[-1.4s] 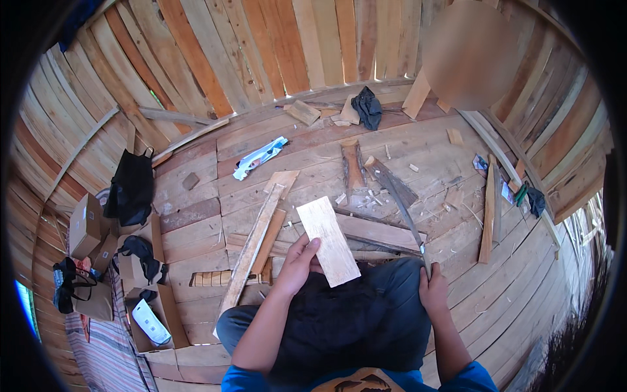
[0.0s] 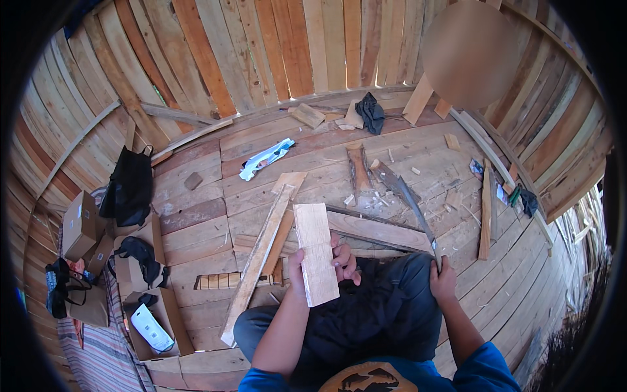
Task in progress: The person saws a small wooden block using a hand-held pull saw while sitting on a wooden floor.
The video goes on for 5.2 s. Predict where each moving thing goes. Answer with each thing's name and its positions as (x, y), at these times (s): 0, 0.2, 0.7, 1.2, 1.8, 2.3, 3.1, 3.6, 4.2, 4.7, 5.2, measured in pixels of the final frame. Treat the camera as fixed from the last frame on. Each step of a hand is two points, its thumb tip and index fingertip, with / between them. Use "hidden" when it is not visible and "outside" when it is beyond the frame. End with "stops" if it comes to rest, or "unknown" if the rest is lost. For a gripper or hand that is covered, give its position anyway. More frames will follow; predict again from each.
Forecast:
small pale wooden block: (316, 254) (322, 256) (353, 271) (376, 294) (373, 271) (371, 268) (372, 259) (373, 256) (377, 268) (362, 250) (366, 224)
long-handled pull saw: (434, 245) (435, 246) (435, 240) (415, 232) (409, 229) (398, 231) (399, 229) (402, 228) (399, 230) (405, 227) (421, 236)
left hand: (297, 250)/(334, 248) (300, 249)/(350, 249) (343, 257)/(385, 263) (375, 278)/(386, 298) (366, 285)/(354, 262) (362, 286)/(358, 259) (355, 269)/(327, 235) (348, 276)/(327, 238) (377, 284)/(368, 255) (360, 252)/(346, 251) (365, 224)/(353, 221)
right hand: (434, 261)/(439, 264) (434, 262)/(440, 265) (428, 260)/(434, 262) (402, 271)/(403, 266) (402, 263)/(404, 262) (394, 264)/(396, 262) (396, 263)/(400, 260) (400, 262)/(403, 258) (396, 267)/(401, 262) (420, 243)/(403, 256) (429, 251)/(432, 241)

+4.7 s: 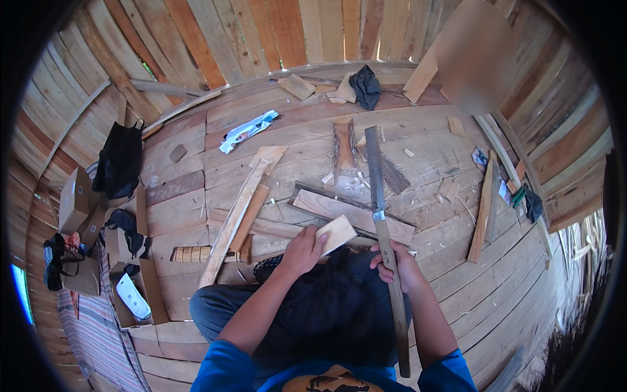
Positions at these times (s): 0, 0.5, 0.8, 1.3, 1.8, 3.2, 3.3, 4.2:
small pale wooden block: (330, 236) (344, 206) (345, 208) (347, 204) (349, 202) (354, 204) stops
long-handled pull saw: (379, 217) (403, 226) (394, 225) (386, 222) (383, 222) (384, 216) (385, 216) (396, 217)
left hand: (327, 238)/(314, 235) (342, 207)/(330, 202) (341, 207)/(334, 195) (344, 205)/(334, 192) (345, 195)/(335, 194) (348, 194)/(340, 198) stops
right hand: (393, 238)/(374, 249) (410, 244)/(415, 234) (398, 240)/(401, 231) (391, 237)/(394, 231) (390, 237)/(392, 231) (390, 233)/(393, 227) (392, 232)/(395, 226) (398, 233)/(400, 224)

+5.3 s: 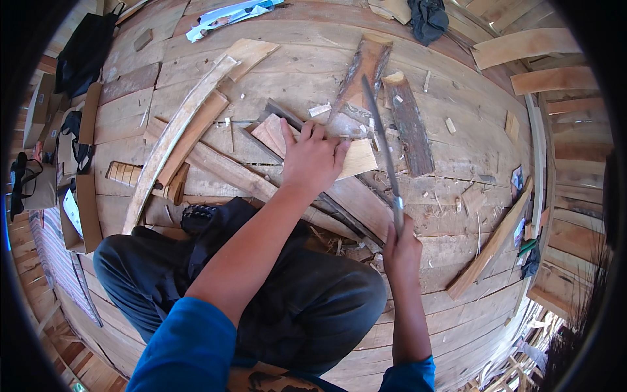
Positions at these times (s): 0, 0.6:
long-handled pull saw: (398, 204) (393, 233)
right hand: (390, 226)/(397, 217) (388, 254)/(396, 245)

